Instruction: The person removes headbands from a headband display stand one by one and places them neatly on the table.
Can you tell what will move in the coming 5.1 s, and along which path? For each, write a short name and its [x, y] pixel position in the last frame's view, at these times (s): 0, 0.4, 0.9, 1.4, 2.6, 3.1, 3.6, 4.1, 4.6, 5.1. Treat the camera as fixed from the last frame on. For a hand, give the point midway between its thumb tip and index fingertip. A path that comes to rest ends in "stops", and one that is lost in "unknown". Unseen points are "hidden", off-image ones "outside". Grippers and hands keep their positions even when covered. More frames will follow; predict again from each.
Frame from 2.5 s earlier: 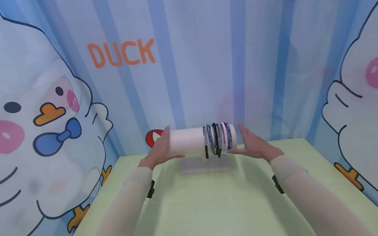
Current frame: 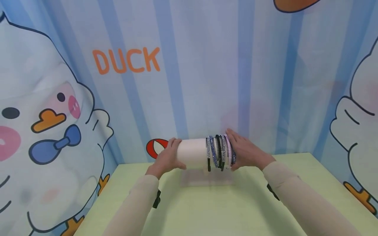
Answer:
blue rhinestone black headband: [233, 152] [233, 152] [233, 152] [236, 152] [245, 149] [250, 150] [255, 161] [259, 180] [255, 179] [255, 180]
right hand: [224, 148] [224, 148] [225, 149] [227, 149] [238, 147] [244, 148] [245, 156] [249, 165] [245, 163] [245, 165]

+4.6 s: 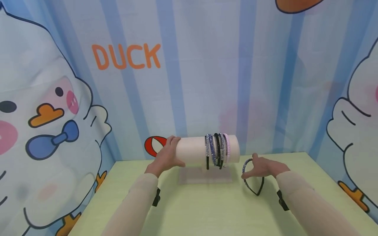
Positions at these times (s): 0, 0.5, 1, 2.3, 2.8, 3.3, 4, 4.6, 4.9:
blue rhinestone black headband: [253, 177] [253, 178] [252, 181] [249, 184] [251, 185] stops
right hand: [244, 162] [243, 163] [243, 167] [238, 173] [241, 166] [242, 151] [230, 143] [223, 144] [222, 145]

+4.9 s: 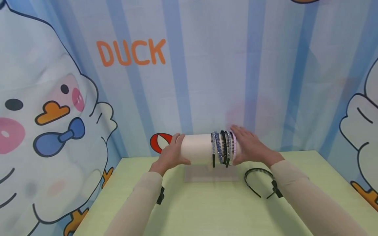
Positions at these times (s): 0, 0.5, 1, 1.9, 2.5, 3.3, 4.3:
pale pink toothed headband: [234, 146] [235, 146] [235, 146] [239, 146] [243, 146] [255, 147] [264, 148]
right hand: [228, 143] [227, 144] [227, 144] [231, 143] [235, 143] [249, 143] [251, 140]

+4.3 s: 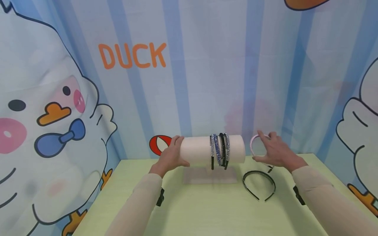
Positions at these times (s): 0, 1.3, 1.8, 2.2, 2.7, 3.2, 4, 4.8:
pale pink toothed headband: [262, 151] [286, 178] [290, 186] stops
right hand: [250, 143] [274, 169] [275, 177] stops

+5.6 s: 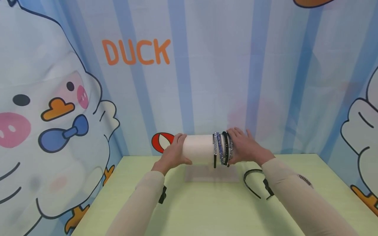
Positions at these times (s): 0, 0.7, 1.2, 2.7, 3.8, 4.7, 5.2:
silver rhinestone black headband: [231, 148] [240, 148] [245, 148] [286, 156] [326, 178] [330, 186] hidden
right hand: [224, 144] [232, 143] [237, 143] [276, 149] [310, 167] [312, 174] unknown

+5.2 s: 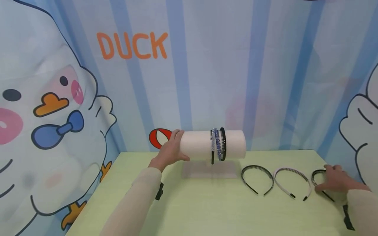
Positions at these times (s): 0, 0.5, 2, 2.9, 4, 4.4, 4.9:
black toothed headband: [223, 144] [223, 144] [223, 144] [224, 145] [232, 144] [239, 143] [246, 143]

